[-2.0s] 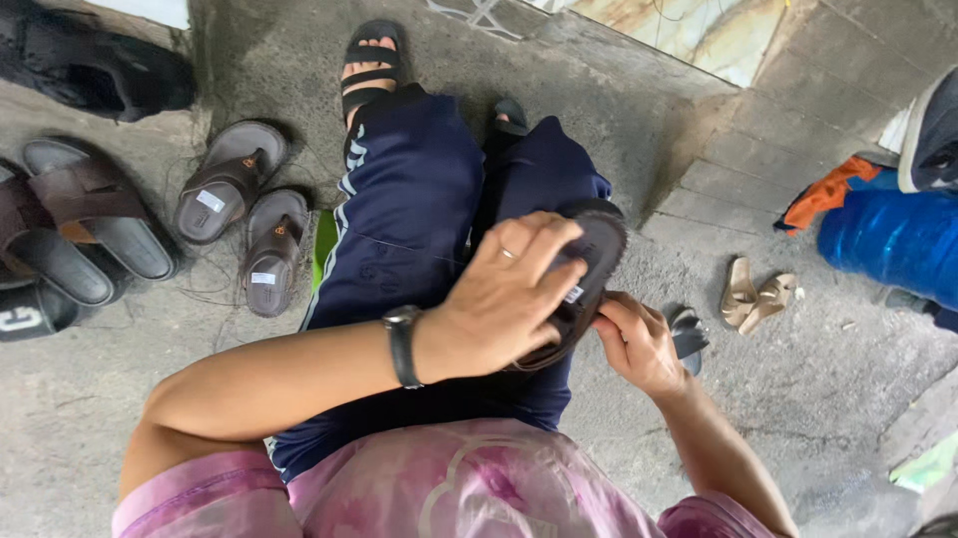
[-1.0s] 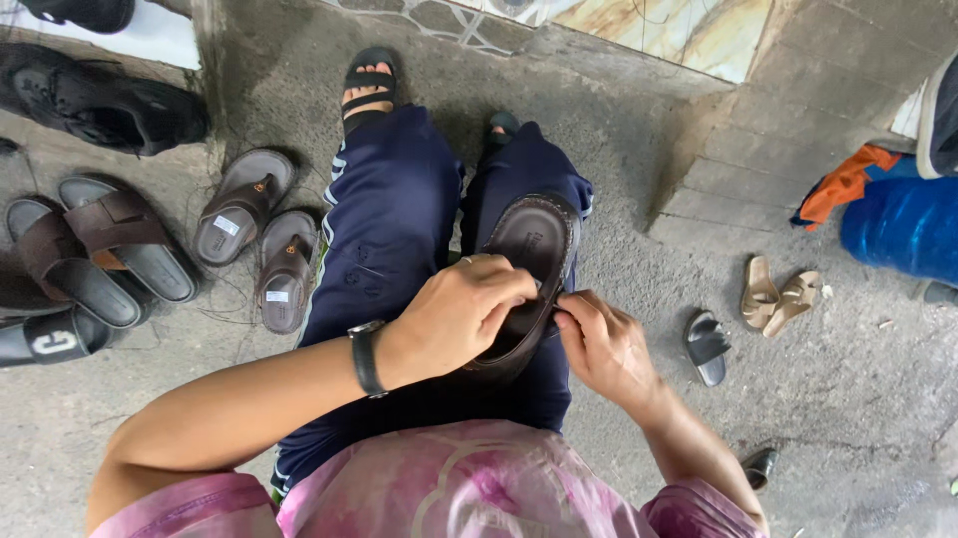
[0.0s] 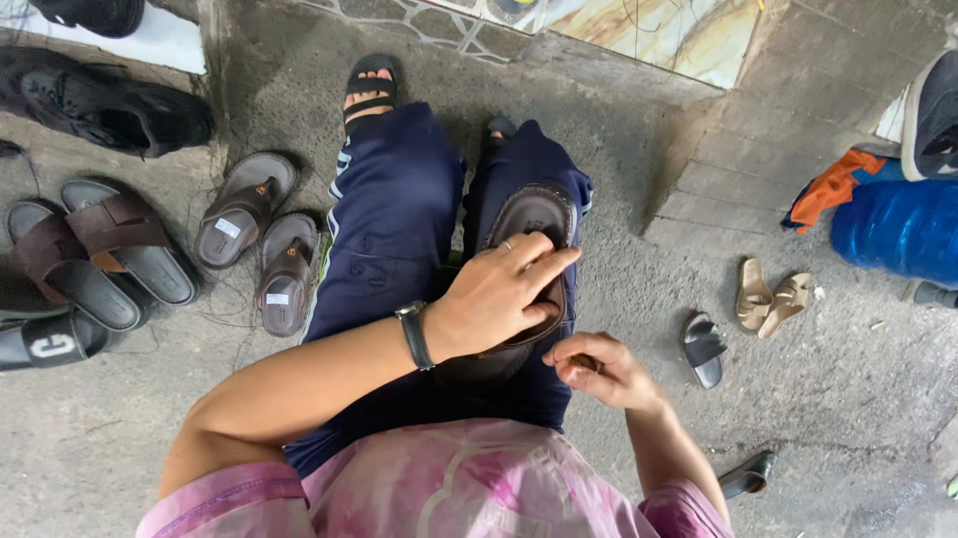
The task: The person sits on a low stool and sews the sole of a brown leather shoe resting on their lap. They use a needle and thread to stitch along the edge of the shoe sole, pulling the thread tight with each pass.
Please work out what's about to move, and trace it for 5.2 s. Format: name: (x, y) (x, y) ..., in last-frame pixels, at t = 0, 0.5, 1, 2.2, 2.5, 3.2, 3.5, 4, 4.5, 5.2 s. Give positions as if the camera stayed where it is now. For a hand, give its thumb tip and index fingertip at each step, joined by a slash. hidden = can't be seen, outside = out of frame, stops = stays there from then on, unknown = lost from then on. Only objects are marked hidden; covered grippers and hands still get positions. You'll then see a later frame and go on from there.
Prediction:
brown leather thong sandal: (519, 284) (518, 285) (518, 285) (494, 285) (494, 285) (494, 285) (499, 287) (499, 286) (507, 291) (504, 298)
wooden-handled stitching awl: (584, 362) (611, 318) (596, 307) (806, 284) (576, 302) (562, 285) (555, 282) (532, 278) (533, 282) (536, 287)
left hand: (556, 311)/(575, 257) (551, 311)/(571, 226) (553, 310)/(571, 228) (214, 125)/(208, 117) (475, 290)/(461, 261) (370, 160)/(382, 138) (490, 294)/(522, 239) (510, 278)/(533, 235) (512, 281)/(517, 222) (479, 304)/(499, 299)
right hand: (566, 366)/(551, 360) (588, 310)/(584, 310) (572, 304)/(572, 298) (783, 271)/(782, 266) (546, 322)/(548, 267) (558, 291)/(529, 268) (569, 293)/(532, 278) (562, 298)/(527, 274) (555, 298)/(538, 275) (539, 298)/(531, 276)

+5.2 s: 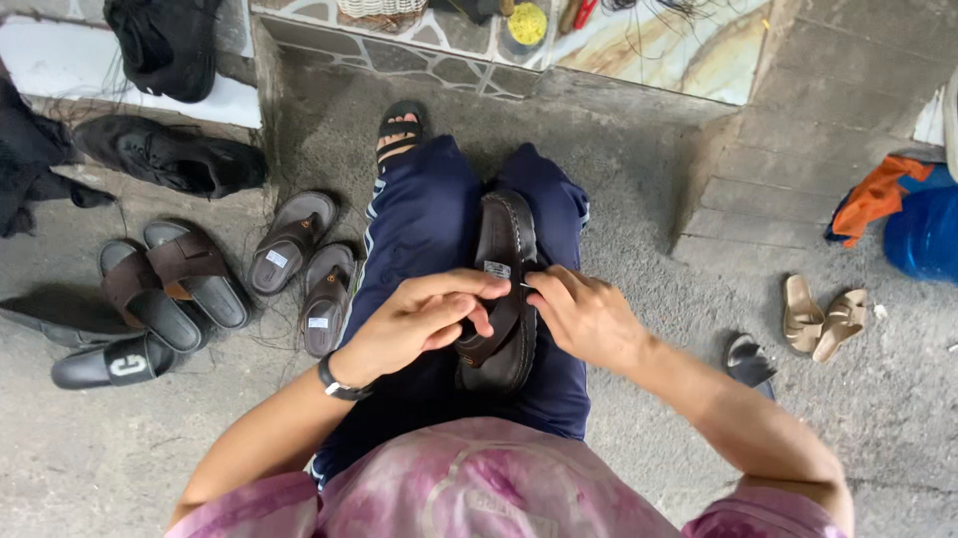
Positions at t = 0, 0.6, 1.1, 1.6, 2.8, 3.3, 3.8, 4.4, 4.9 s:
brown leather thong sandal: (500, 294) (503, 288) (502, 286) (503, 283) (502, 284) (502, 278) (518, 263) (525, 273) (531, 282)
wooden-handled stitching awl: (533, 287) (639, 277) (548, 300) (589, 295) (555, 271) hidden hidden hidden (591, 324)
thin dark sewing thread: (486, 314) (572, 276) hidden hidden (422, 236) hidden hidden hidden (575, 301)
left hand: (474, 298)/(491, 293) (487, 287)/(513, 262) (459, 290)/(496, 272) (467, 272)/(461, 243) (493, 301)/(507, 254) (525, 295)/(515, 253) (524, 294)/(512, 291) (512, 289)/(540, 255) (552, 315)/(567, 247)
right hand: (536, 297)/(529, 277) (615, 287)/(617, 275) (553, 302)/(544, 288) (570, 282)/(562, 255) (567, 275)/(531, 264) (557, 284)/(526, 256) (581, 304)/(584, 279) (561, 294)/(556, 270) (616, 344)/(577, 321)

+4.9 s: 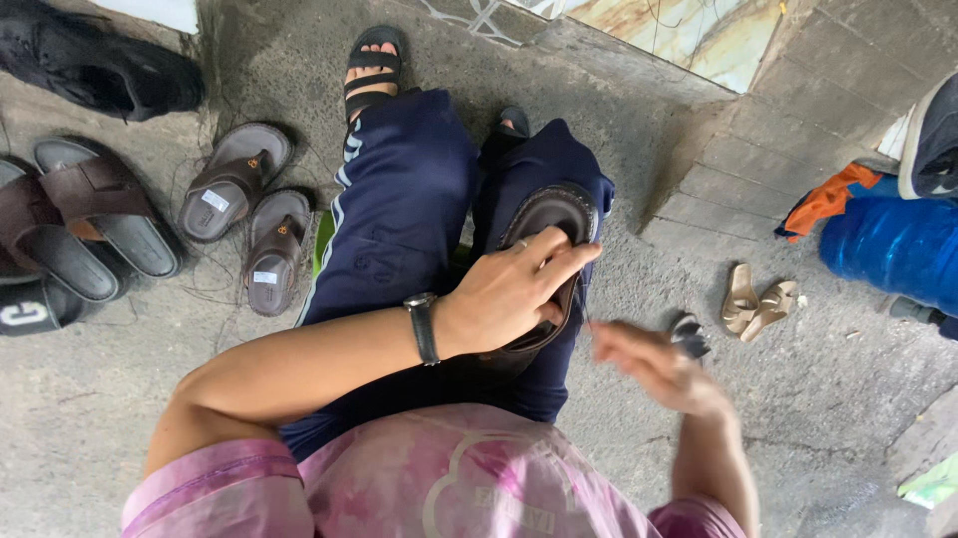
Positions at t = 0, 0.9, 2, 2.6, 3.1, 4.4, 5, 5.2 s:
brown leather thong sandal: (539, 281) (540, 282) (506, 278) (506, 278) (511, 278) (517, 275) (533, 274) (530, 271)
wooden-handled stitching awl: (596, 332) (612, 355) (594, 306) (595, 256) (586, 275) (607, 288) (577, 295) (577, 294)
left hand: (559, 321)/(591, 252) (563, 313)/(594, 225) (518, 276)/(497, 269) (365, 79)/(382, 114) (506, 288)/(538, 231) (506, 280)/(516, 252) (479, 269)/(519, 263) (372, 196)/(408, 191)
right hand: (619, 355)/(583, 328) (619, 341)/(610, 345) (564, 305)/(569, 268) (580, 269)/(564, 224) (596, 282)/(555, 263) (611, 294)/(581, 264) (562, 290)/(561, 275) (671, 287)/(672, 263)

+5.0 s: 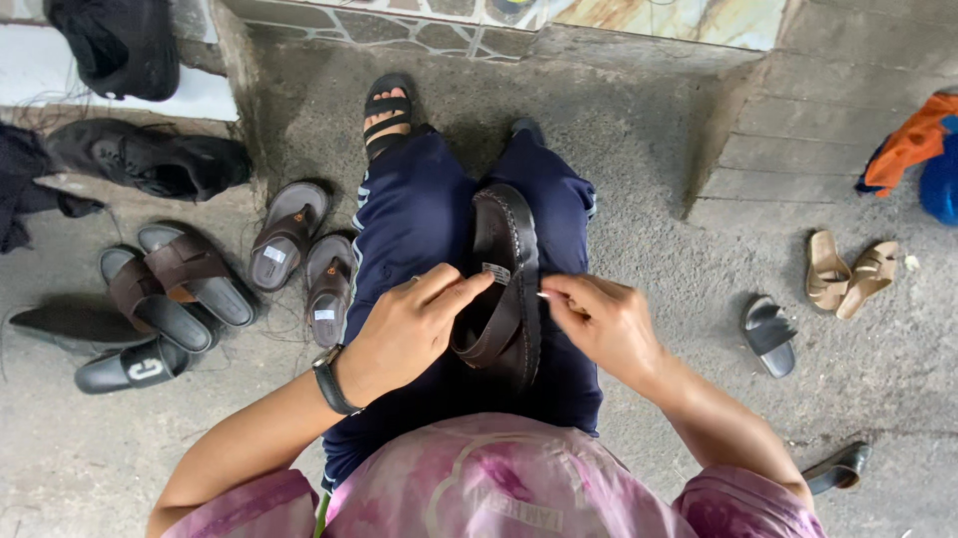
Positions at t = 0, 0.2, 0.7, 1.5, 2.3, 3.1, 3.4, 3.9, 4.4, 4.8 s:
brown leather thong sandal: (500, 288) (494, 286) (494, 286) (497, 291) (502, 287) (535, 285) (536, 284) (538, 292) (537, 297) (519, 296)
wooden-handled stitching awl: (563, 300) (559, 300) (550, 299) (574, 273) hidden hidden hidden (606, 358) (614, 309) (606, 314)
left hand: (452, 291)/(490, 279) (346, 241)/(379, 230) (487, 292)/(468, 317) (492, 303)/(502, 252) (533, 316)/(518, 246) (531, 296)/(532, 279) (537, 305)/(563, 246) (571, 317)/(582, 246) (571, 301)/(589, 240) (546, 317)/(576, 262)
right hand: (548, 298)/(543, 283) (651, 281)/(651, 256) (543, 275)/(522, 252) (571, 280)/(529, 270) (553, 282)/(543, 267) (565, 294)/(570, 282) (606, 301)/(574, 282) (611, 359)/(582, 338) (584, 298)/(589, 287) (575, 304)/(575, 301)

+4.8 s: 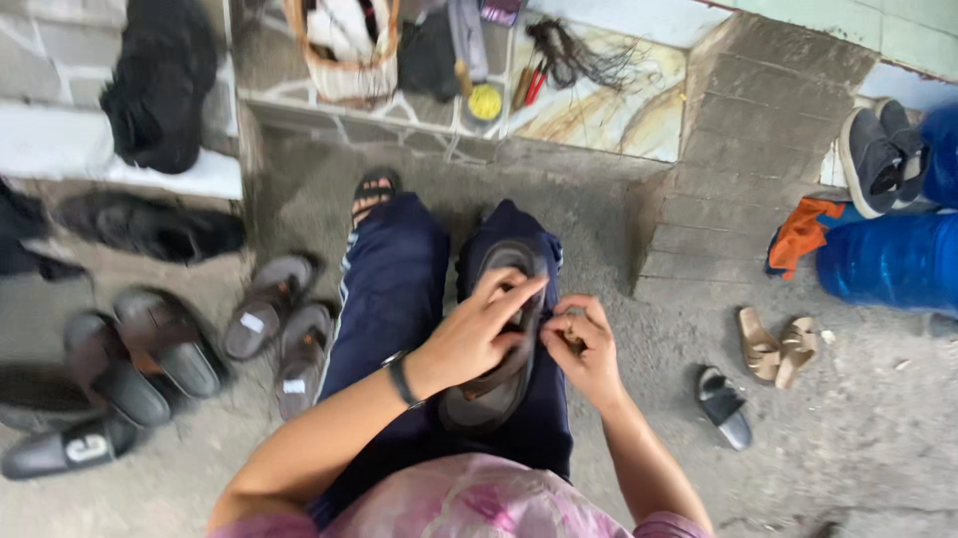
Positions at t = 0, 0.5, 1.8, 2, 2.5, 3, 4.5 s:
brown leather thong sandal: (497, 335) (470, 335) (473, 335) (468, 331) (468, 331) (468, 331) (477, 309)
wooden-handled stitching awl: (572, 338) (611, 354) (534, 317) (525, 312) (524, 280) hidden hidden
left hand: (523, 336)/(545, 280) (487, 313)/(501, 303) (475, 321)/(462, 336) (494, 280)/(507, 302) (440, 204)/(447, 231) (443, 267)/(455, 237) (495, 298)/(472, 244)
right hand: (546, 332)/(546, 327) (586, 363)/(582, 359) (523, 318)/(519, 287) (520, 295)/(505, 273) (512, 272)/(490, 248) (563, 301)/(552, 272) (512, 299)/(506, 286)

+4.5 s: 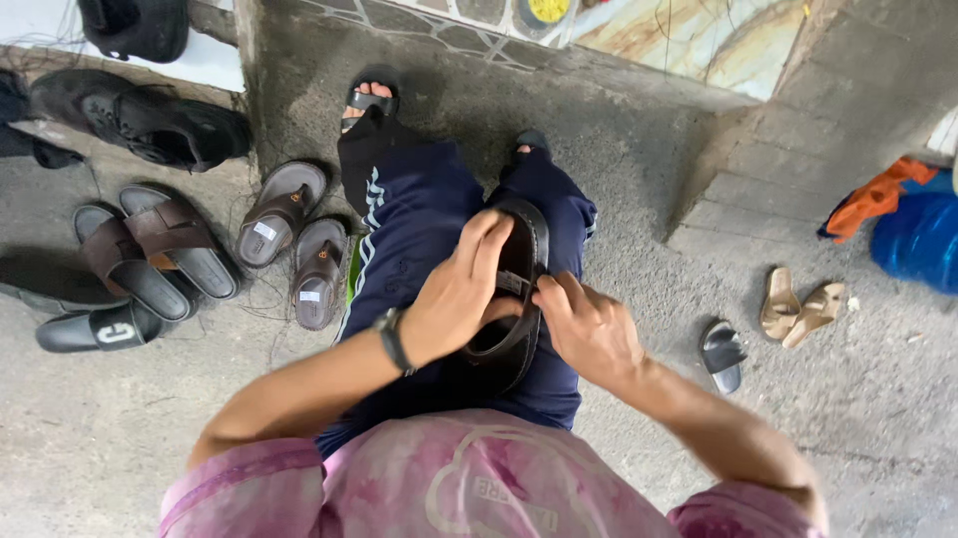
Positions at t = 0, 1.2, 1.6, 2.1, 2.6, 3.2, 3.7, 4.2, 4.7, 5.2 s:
wooden-handled stitching awl: hidden hidden hidden (574, 301) (575, 279) (581, 277) hidden hidden hidden hidden
left hand: (530, 308)/(511, 236) (474, 285)/(513, 274) (371, 226)/(392, 217) (523, 288)/(497, 306) (417, 146)/(413, 156) (519, 298)/(524, 252) (539, 304)/(527, 246) (513, 287)/(522, 281) (532, 296)/(549, 260) (543, 314)/(561, 261)
right hand: (547, 296)/(543, 280) (541, 338)/(535, 331) (722, 310)/(741, 292) (564, 287)/(558, 254) (570, 282)/(553, 251) (584, 282)/(544, 264) (558, 279)/(542, 261) (556, 289)/(552, 267) (604, 293)/(561, 273) (573, 348)/(558, 343)

